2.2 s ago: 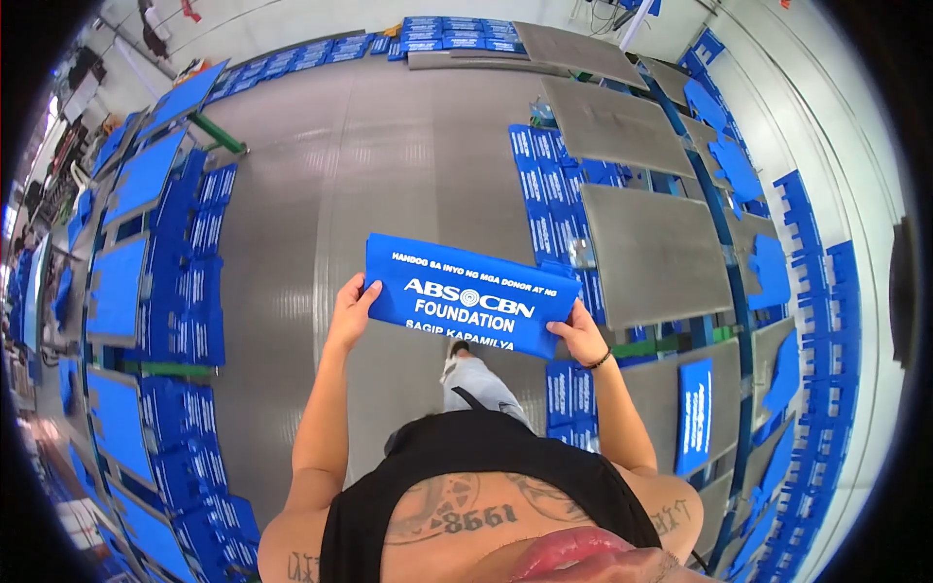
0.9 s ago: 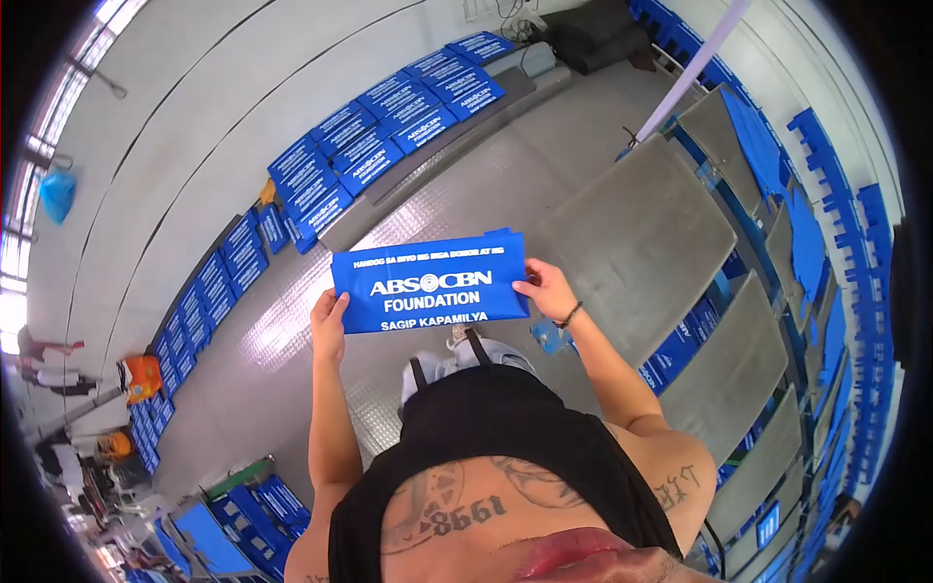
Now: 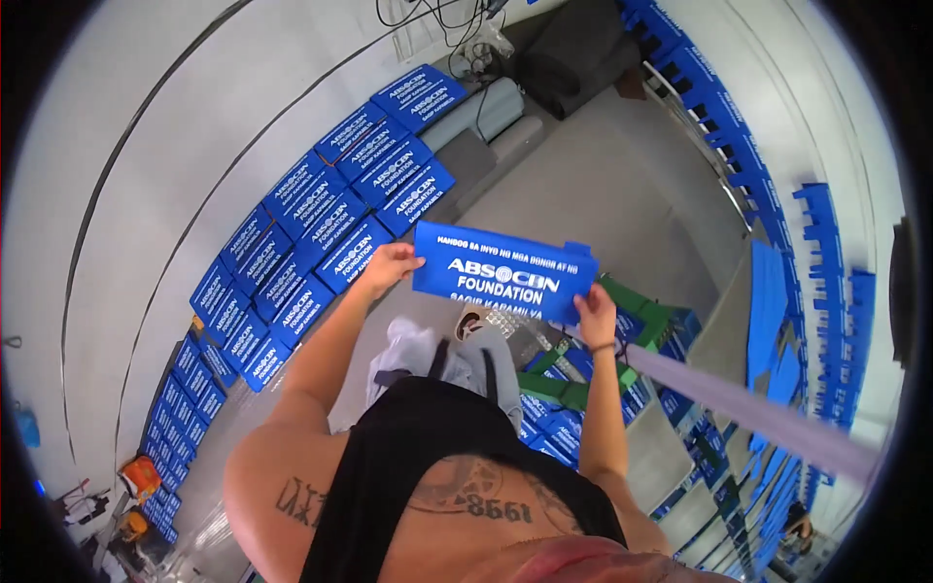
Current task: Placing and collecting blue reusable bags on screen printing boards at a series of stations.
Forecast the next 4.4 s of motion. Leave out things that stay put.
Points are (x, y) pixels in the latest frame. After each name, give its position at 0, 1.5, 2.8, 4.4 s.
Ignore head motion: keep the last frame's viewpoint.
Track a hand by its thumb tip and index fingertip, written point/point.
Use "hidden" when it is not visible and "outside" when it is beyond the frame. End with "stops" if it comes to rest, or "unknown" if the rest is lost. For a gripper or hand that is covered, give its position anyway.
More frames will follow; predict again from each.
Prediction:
folded blue printed bag: (503, 274) (451, 120) stops
left hand: (424, 261)/(418, 261) (442, 166)/(435, 167) (447, 438)/(452, 429) outside
right hand: (573, 298)/(580, 286) (499, 143)/(500, 137) (403, 514)/(411, 508) outside

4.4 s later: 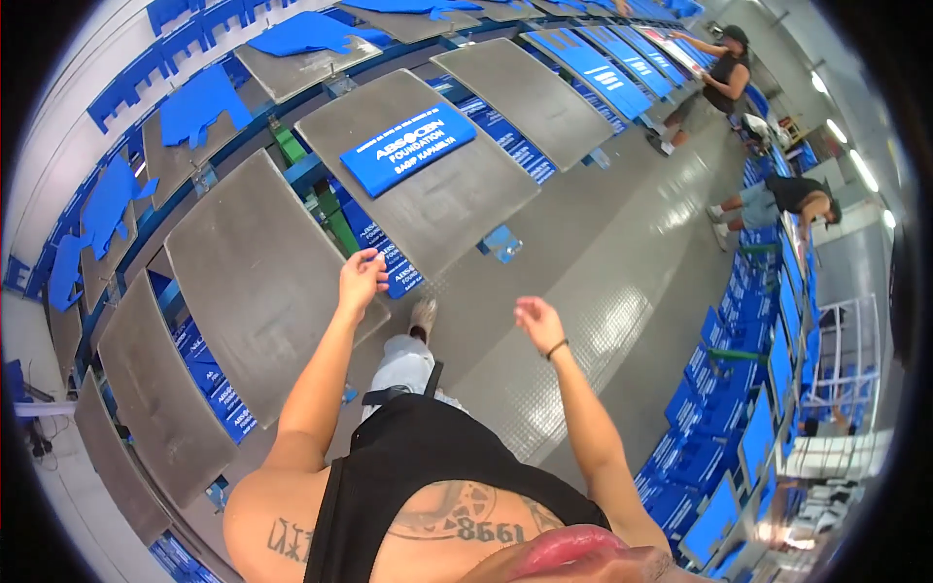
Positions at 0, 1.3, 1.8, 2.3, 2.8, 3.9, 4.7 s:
folded blue printed bag: (408, 149) (443, 208) (440, 417) outside outside hidden (76, 443)
left hand: (384, 261)/(381, 257) (406, 276)/(387, 275) (454, 449)/(422, 444) outside outside (136, 545)/(136, 543) (113, 447)/(116, 449)
right hand: (513, 320)/(514, 312) (489, 188)/(478, 187) (432, 317)/(404, 331) (354, 554)/(349, 561) outside (114, 500)/(109, 491) (96, 396)/(95, 392)

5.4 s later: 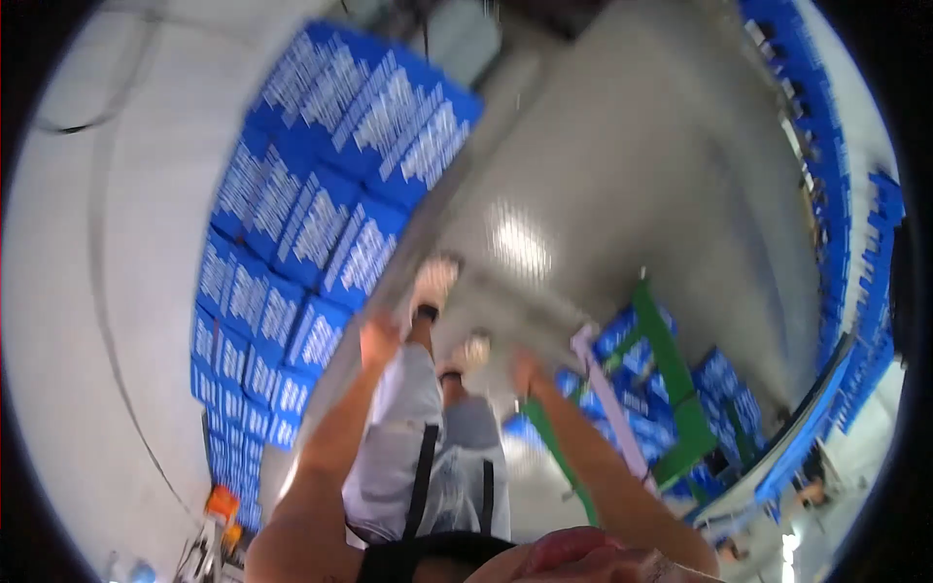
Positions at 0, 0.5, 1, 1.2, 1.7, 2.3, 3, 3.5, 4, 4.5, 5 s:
right hand: (472, 371)/(475, 352) (518, 415)/(517, 406) (576, 405)/(573, 400) (596, 403)/(595, 396) (623, 397)/(623, 386) (637, 416)/(637, 403) (551, 409)/(551, 399) (508, 497)/(518, 486) outside outside outside

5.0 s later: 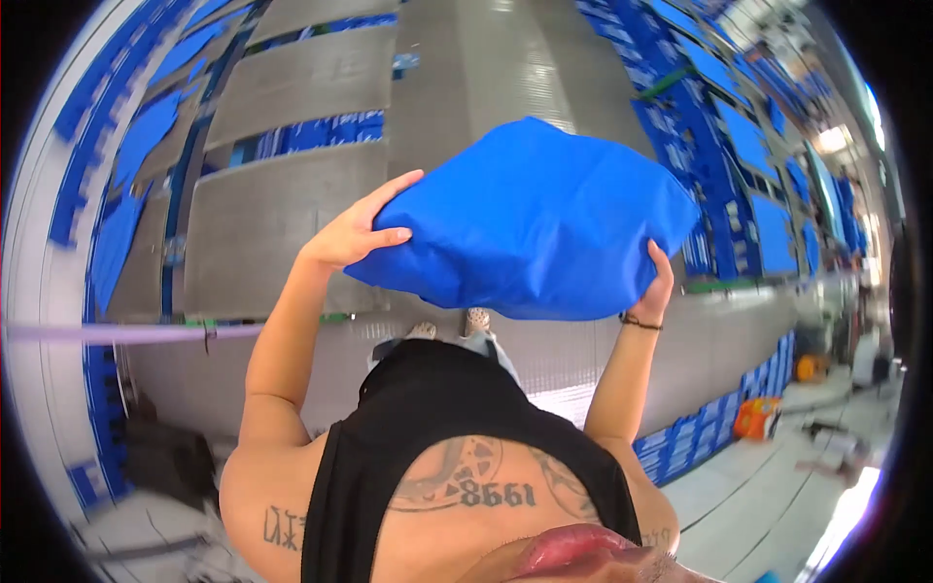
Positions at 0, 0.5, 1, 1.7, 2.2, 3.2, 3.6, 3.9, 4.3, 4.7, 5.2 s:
stack of blank blue bags: (528, 222) (279, 166) (295, 227) (293, 220) (288, 227) (327, 78) (329, 80) (293, 35) outside (363, 5) (357, 9)
blank blue bag: hidden hidden hidden hidden hidden hidden (379, 39) (360, 47) (344, 38) stops
left hand: (411, 245)/(420, 179) (162, 197)/(178, 128) (374, 186)/(342, 160) (358, 180)/(330, 163) (337, 190)/(331, 194) (378, 45)/(369, 43) (361, 60)/(352, 69) (275, 17)/(262, 30) outside outside outside
right hand: (649, 247)/(638, 230) (398, 192)/(396, 157) (387, 261)/(391, 219) (366, 155)/(357, 161) (338, 179)/(335, 177) (389, 41)/(381, 47) (390, 69)/(383, 65) (396, 65)/(385, 57) (411, 31)/(404, 33) outside (405, 1)/(406, 3)

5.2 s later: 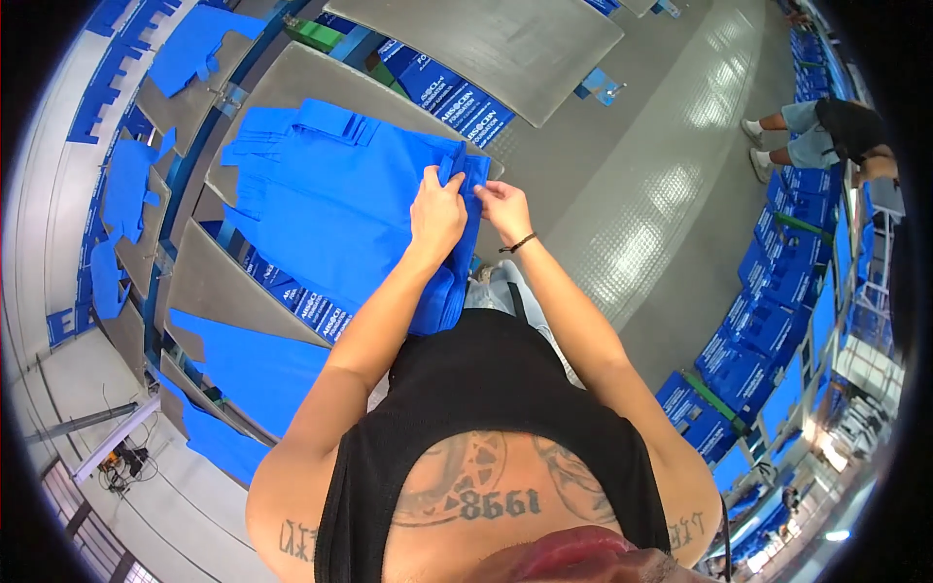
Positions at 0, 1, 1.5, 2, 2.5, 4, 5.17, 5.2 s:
stack of blank blue bags: (354, 204) (362, 191) (373, 198) (357, 184) (353, 177) outside outside outside
left hand: (457, 195)/(462, 172) (451, 190)/(455, 182) (464, 189)/(452, 171) (463, 188)/(449, 177) (467, 186)/(456, 168) (581, 33)/(578, 21) outside outside
right hand: (475, 190)/(481, 183) (483, 167)/(478, 167) (459, 167)/(455, 169) (472, 169)/(462, 175) (482, 169)/(486, 168) (584, 43)/(577, 43) (692, 36)/(686, 33) (694, 39)/(688, 36)

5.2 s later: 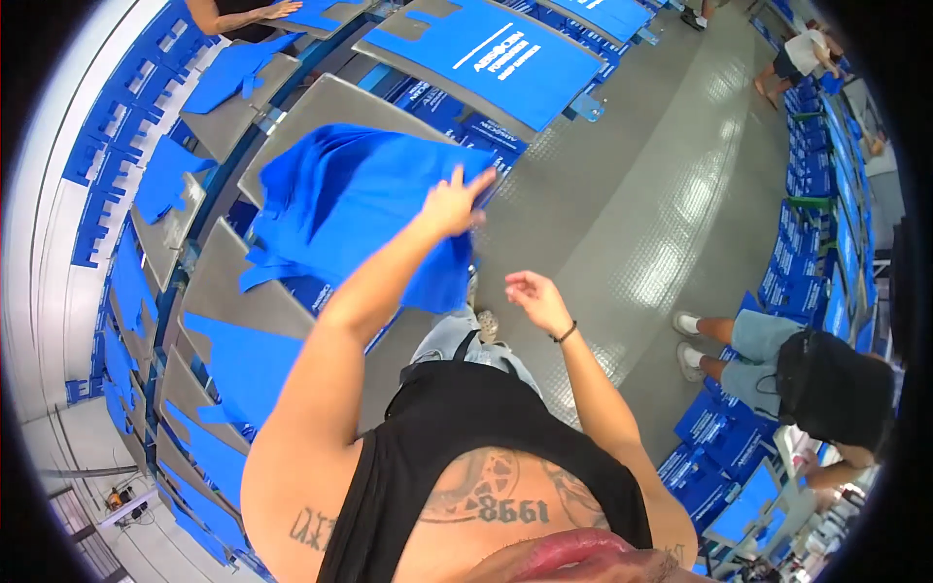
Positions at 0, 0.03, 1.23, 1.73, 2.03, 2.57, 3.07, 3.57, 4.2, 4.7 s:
stack of blank blue bags: (364, 211) (377, 206) (445, 80) (445, 80) (445, 80) hidden hidden hidden hidden hidden
unfolded blue printed bag: (493, 58) (493, 58) (537, 47) (531, 47) (531, 40) (618, 47) (824, 180) (892, 308) hidden hidden
left hand: (468, 197)/(469, 172) (485, 214)/(488, 180) (552, 130)/(547, 126) (542, 127)/(539, 125) (591, 75)/(592, 54) (655, 21)/(648, 19) (834, 170)/(835, 171) (893, 311)/(892, 313) unknown
right hand: (510, 291)/(507, 282) (517, 292)/(515, 282) (559, 144)/(551, 117) (547, 137)/(534, 120) (549, 117)/(539, 117) (671, 98)/(669, 88) (821, 242)/(817, 243) (872, 381)/(875, 382) unknown

